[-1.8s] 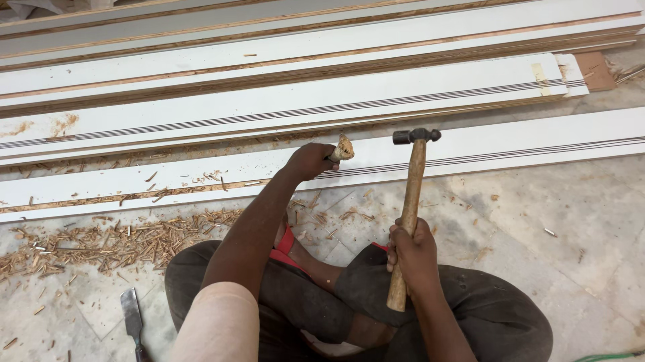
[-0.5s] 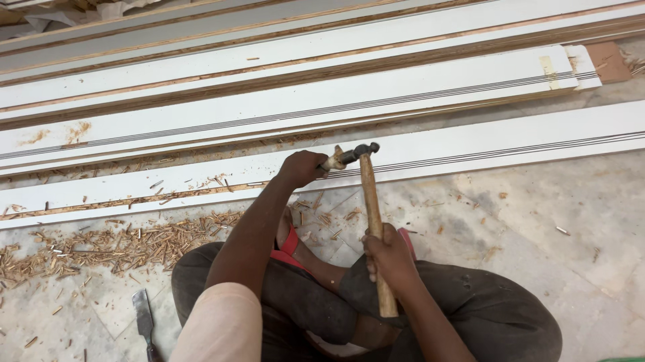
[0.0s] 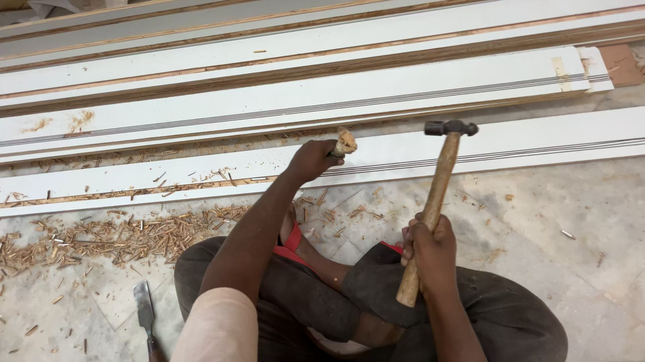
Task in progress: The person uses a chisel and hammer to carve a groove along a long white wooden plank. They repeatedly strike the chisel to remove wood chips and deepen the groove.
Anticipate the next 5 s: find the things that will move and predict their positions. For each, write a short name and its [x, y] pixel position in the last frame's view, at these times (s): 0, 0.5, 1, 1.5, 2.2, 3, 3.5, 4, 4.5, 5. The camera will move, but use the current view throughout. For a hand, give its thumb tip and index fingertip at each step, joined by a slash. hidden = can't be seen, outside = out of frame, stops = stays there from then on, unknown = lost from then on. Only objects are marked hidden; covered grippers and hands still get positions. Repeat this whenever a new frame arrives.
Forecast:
ball-peen hammer with wooden handle: [437, 193] [435, 182] [385, 204] [379, 210] [451, 180] [394, 194] [410, 194] [389, 190] [352, 193] [387, 184]
chisel with frayed pale handle: [338, 149] [337, 153] [344, 156] [339, 164] [339, 159] [316, 161] [326, 150] [305, 154] [310, 160] [336, 154]
left hand: [344, 161]/[337, 155] [342, 166]/[332, 159] [347, 169]/[341, 161] [336, 174]/[332, 166] [340, 172]/[333, 163] [316, 174]/[309, 168] [336, 159]/[326, 158] [318, 160]/[315, 159] [323, 168]/[317, 172] [341, 166]/[335, 161]
right hand: [413, 222]/[416, 218] [413, 222]/[415, 212] [379, 233]/[384, 232] [372, 238]/[378, 237] [422, 222]/[425, 212] [383, 229]/[387, 228] [394, 226]/[398, 220] [377, 228]/[383, 216] [360, 233]/[369, 217] [382, 227]/[391, 222]

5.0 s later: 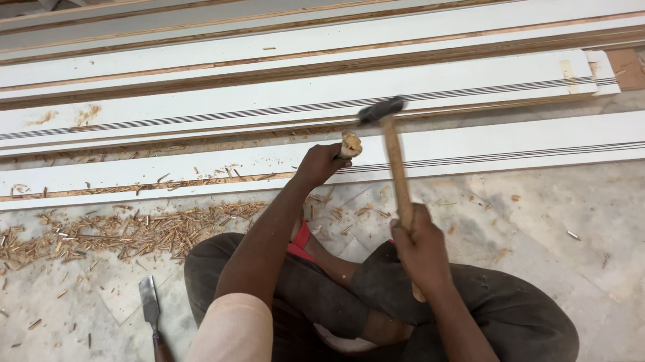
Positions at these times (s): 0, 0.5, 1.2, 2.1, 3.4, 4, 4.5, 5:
ball-peen hammer with wooden handle: [399, 181] [432, 179] [396, 194] [408, 192] [396, 198] [416, 185] [366, 221] [369, 225]
chisel with frayed pale handle: [346, 151] [360, 152] [358, 150] [330, 145] [353, 150] [344, 148] [285, 161] [269, 139]
left hand: [350, 163]/[344, 157] [362, 165]/[353, 157] [359, 164]/[355, 154] [336, 161]/[329, 154] [353, 165]/[348, 156] [344, 162]/[337, 155] [283, 171]/[281, 167] [284, 144]/[283, 145]
right hand: [394, 224]/[402, 219] [407, 217]/[414, 216] [382, 225]/[387, 224] [391, 219]/[394, 221] [382, 225]/[385, 226] [396, 216]/[399, 215] [360, 240]/[365, 242] [363, 234]/[363, 237]

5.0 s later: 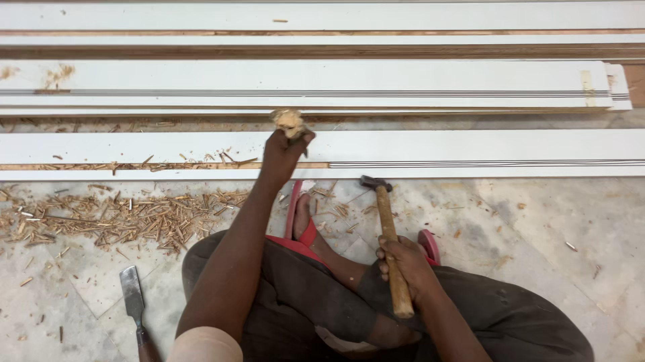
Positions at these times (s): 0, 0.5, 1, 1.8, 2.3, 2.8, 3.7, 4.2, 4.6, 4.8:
ball-peen hammer with wooden handle: [389, 231] [400, 236] [399, 239] [395, 238] [396, 237] [393, 241] [426, 201] [426, 193] outside [461, 191]
chisel with frayed pale handle: [293, 131] [359, 150] [341, 131] [377, 144] [380, 145] [380, 143] [380, 142] [380, 144] [382, 142] [384, 147]
left hand: [309, 138]/[306, 138] [365, 159]/[352, 135] [353, 140]/[351, 137] [384, 157]/[372, 143] [385, 158]/[374, 147] [386, 155]/[376, 144] [385, 153]/[378, 141] [385, 156]/[379, 142] [386, 155]/[380, 139] [385, 158]/[377, 148]
right hand: [383, 240]/[381, 242] [395, 244]/[392, 248] [395, 246]/[390, 245] [384, 242]/[386, 244] [385, 242]/[387, 243] [387, 251]/[382, 254] [408, 236]/[410, 235] [414, 230]/[419, 235] [478, 232]/[483, 231] [442, 240]/[445, 235]

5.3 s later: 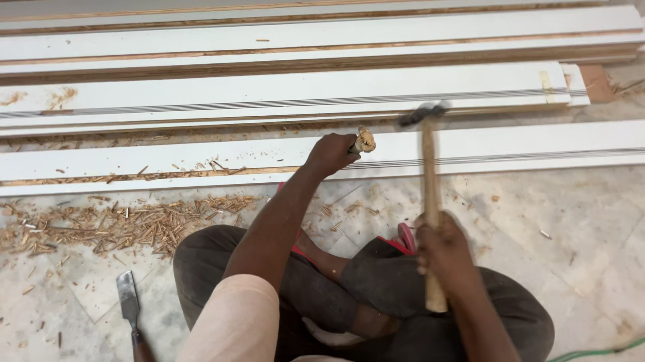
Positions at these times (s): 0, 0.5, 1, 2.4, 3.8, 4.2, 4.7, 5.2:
ball-peen hammer with wooden handle: [431, 189] [435, 189] [479, 185] [420, 183] [391, 193] [399, 196] [385, 194] [386, 194]
chisel with frayed pale handle: [359, 145] [361, 149] [343, 135] [340, 136] [354, 141] [359, 147] [347, 142] [343, 143]
left hand: [359, 158]/[352, 148] [356, 159]/[352, 153] [349, 148]/[342, 137] [346, 146]/[339, 134] [355, 152]/[347, 142] [354, 158]/[351, 148] [347, 154]/[343, 141] [343, 155]/[338, 143]
right hand: [420, 228]/[421, 224] [419, 224]/[423, 225] [446, 218]/[446, 217] [401, 222]/[404, 221] [386, 222]/[390, 224] [386, 221]/[390, 223] [373, 227]/[377, 227] [374, 222]/[377, 224]

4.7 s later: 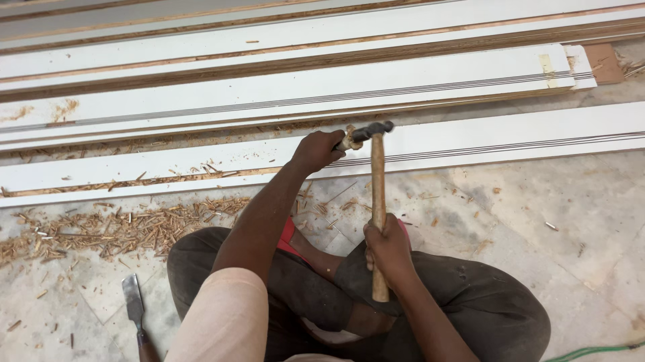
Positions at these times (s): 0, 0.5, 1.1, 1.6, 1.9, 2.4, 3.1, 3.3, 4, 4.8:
ball-peen hammer with wooden handle: [378, 194] [379, 193] [377, 194] [405, 186] [431, 174] [418, 175] [429, 179] [428, 173] [424, 172] [408, 174]
chisel with frayed pale handle: [344, 143] [341, 144] [302, 152] [348, 141] [349, 142] [351, 144] [346, 145] [345, 143] stops
left hand: [345, 155]/[340, 143] [341, 156]/[336, 144] [300, 158]/[296, 153] [348, 155]/[341, 143] [348, 155]/[342, 143] [349, 157]/[345, 145] [346, 158]/[341, 145] [345, 156]/[339, 144] stops
right hand: [367, 228]/[372, 228] [367, 223]/[371, 225] [366, 223]/[369, 227] [389, 214]/[390, 216] [405, 209]/[407, 208] [392, 214]/[396, 215] [407, 213]/[408, 211] [405, 213]/[406, 209] [390, 214]/[393, 214] [378, 215]/[382, 216]

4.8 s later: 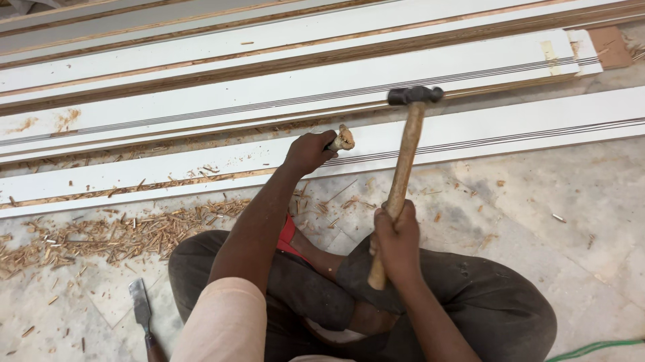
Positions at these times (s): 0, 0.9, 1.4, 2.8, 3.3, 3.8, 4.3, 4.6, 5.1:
ball-peen hammer with wooden handle: [404, 171] [384, 189] [401, 184] [412, 173] [362, 208] [370, 212] [373, 212] [376, 219] [379, 216]
chisel with frayed pale handle: [337, 144] [336, 146] [306, 138] [327, 147] [289, 159] [267, 125] [328, 157] [345, 172] [336, 161]
left hand: [337, 156]/[332, 143] [329, 158]/[328, 149] [312, 150]/[304, 136] [327, 160]/[323, 146] [287, 165]/[285, 155] [283, 128]/[283, 124] [334, 166]/[331, 147] [355, 183]/[356, 167] [349, 172]/[345, 155]
right hand: [375, 214]/[379, 215] [367, 218]/[373, 219] [384, 213]/[387, 215] [390, 211]/[394, 211] [355, 234]/[359, 237] [362, 230]/[362, 232] [361, 234]/[363, 235] [365, 233]/[367, 235] [370, 231]/[372, 230]

